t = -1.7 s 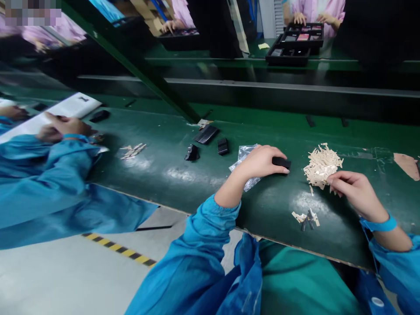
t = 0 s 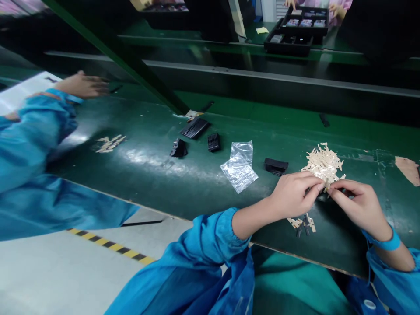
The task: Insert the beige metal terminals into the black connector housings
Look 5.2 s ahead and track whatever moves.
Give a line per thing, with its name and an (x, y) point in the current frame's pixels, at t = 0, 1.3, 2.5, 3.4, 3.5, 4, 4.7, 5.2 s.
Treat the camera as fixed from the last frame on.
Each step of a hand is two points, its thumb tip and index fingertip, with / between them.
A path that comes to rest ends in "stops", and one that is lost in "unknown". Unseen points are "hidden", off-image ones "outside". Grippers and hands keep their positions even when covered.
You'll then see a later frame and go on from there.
black connector housing: hidden hidden hidden hidden hidden hidden (272, 161) (315, 175)
small beige and black terminal: (327, 187) (335, 195) (330, 186) (328, 188) (328, 189) (330, 191) (333, 191) (324, 187)
left hand: (321, 186)/(324, 188) (326, 199)/(329, 194) (320, 185)/(320, 187) (331, 195)/(326, 196) (330, 195)/(326, 195) (336, 191)/(324, 195) (276, 158)/(271, 160) (319, 183)/(319, 171)
right hand: (331, 191)/(327, 196) (337, 194)/(340, 203) (335, 186)/(335, 194) (328, 187)/(331, 189) (329, 186)/(332, 189) (330, 191)/(329, 196) (333, 187)/(333, 193) (325, 182)/(326, 183)

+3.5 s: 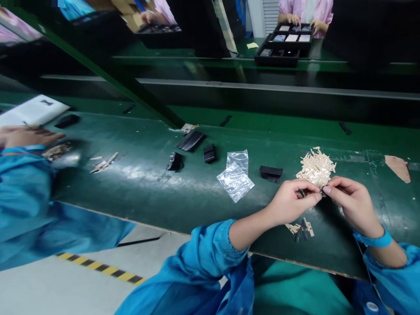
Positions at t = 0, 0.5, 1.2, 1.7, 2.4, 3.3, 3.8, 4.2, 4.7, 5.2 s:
black connector housing: hidden hidden (267, 168) (308, 179) (300, 176) (304, 180) (311, 187) (310, 188) (312, 191) (313, 192)
left hand: (323, 197)/(321, 198) (328, 194)/(319, 198) (270, 165)/(266, 167) (312, 187)/(313, 174) (313, 188)/(307, 181) (309, 183)/(307, 188) (314, 197)/(309, 168) (313, 197)/(311, 168) (311, 204)/(317, 179) (312, 205)/(319, 180)

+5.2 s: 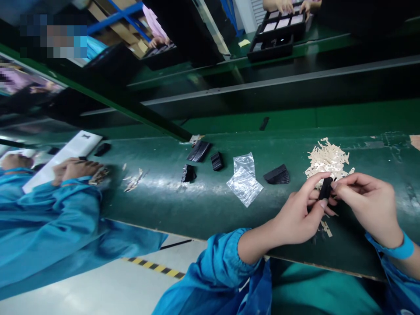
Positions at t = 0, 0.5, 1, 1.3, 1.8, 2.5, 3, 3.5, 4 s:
right hand: (335, 187)/(335, 187) (328, 188)/(333, 188) (327, 186)/(332, 184) (325, 189)/(331, 194) (326, 186)/(330, 195) (328, 187)/(326, 195) (327, 187)/(327, 196) (327, 187)/(330, 198) (329, 189)/(330, 199)

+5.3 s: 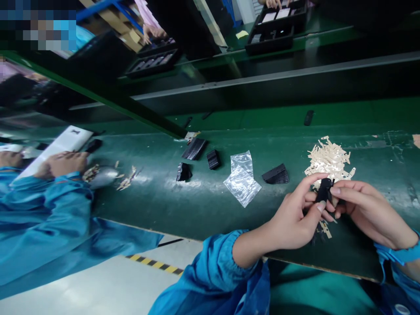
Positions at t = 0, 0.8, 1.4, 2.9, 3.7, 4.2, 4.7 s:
right hand: (328, 190)/(330, 202) (328, 191)/(329, 201) (326, 192)/(328, 198) (328, 193)/(330, 199) (324, 196)/(331, 197) (332, 191)/(337, 194) (329, 191)/(335, 190)

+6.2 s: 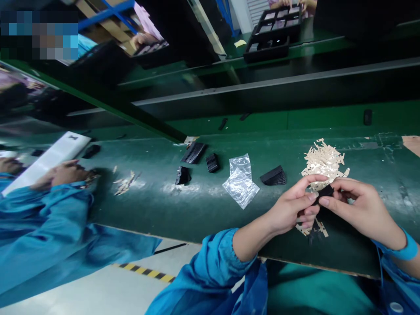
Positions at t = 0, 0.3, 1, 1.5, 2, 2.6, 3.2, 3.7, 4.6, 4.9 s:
black connector housing: (323, 194) (323, 192) (336, 195) (333, 191) (309, 191) (315, 206) (321, 160) (338, 135) stops
small beige and black terminal: (322, 228) (322, 228) (322, 228) (322, 228) (322, 228) (322, 228) (322, 228) (322, 228) (330, 216) (326, 213)
left hand: (322, 195)/(327, 180) (318, 193)/(324, 179) (322, 197)/(326, 183) (322, 196)/(324, 184) (321, 194)/(326, 188) (322, 199)/(327, 196) (310, 186)/(305, 164) (320, 235)/(315, 219) (330, 213)/(330, 208) (327, 208)/(328, 208)
right hand: (320, 198)/(330, 203) (330, 191)/(334, 186) (334, 188)/(337, 194) (334, 188)/(337, 193) (336, 188)/(341, 195) (331, 197)/(335, 198) (334, 158)/(340, 150) (331, 226)/(333, 227) (339, 217)/(340, 215) (335, 212)/(337, 212)

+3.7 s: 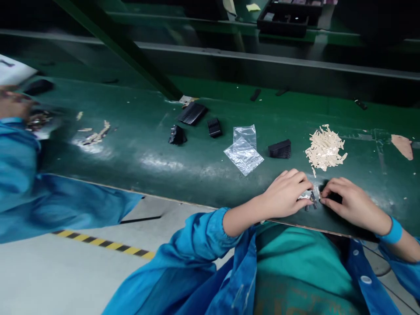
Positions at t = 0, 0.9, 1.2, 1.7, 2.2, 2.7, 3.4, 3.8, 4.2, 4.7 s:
small beige and black terminal: (316, 194) (325, 189) (325, 183) (322, 167) (327, 163) (332, 166) (327, 167) (322, 163) (325, 166) (331, 162)
left hand: (313, 204)/(310, 192) (323, 188)/(324, 185) (324, 181)/(324, 182) (326, 160)/(319, 159) (319, 163)/(324, 167) (312, 159)/(309, 162) (327, 170)/(324, 172) (318, 167)/(321, 168) (321, 170)/(324, 171) (325, 167)/(330, 167)
right hand: (323, 199)/(323, 200) (330, 192)/(330, 191) (329, 186)/(331, 187) (325, 170)/(325, 176) (327, 166)/(325, 171) (331, 167)/(332, 174) (330, 171)/(330, 180) (327, 168)/(326, 170) (330, 169)/(326, 173) (330, 165)/(332, 177)

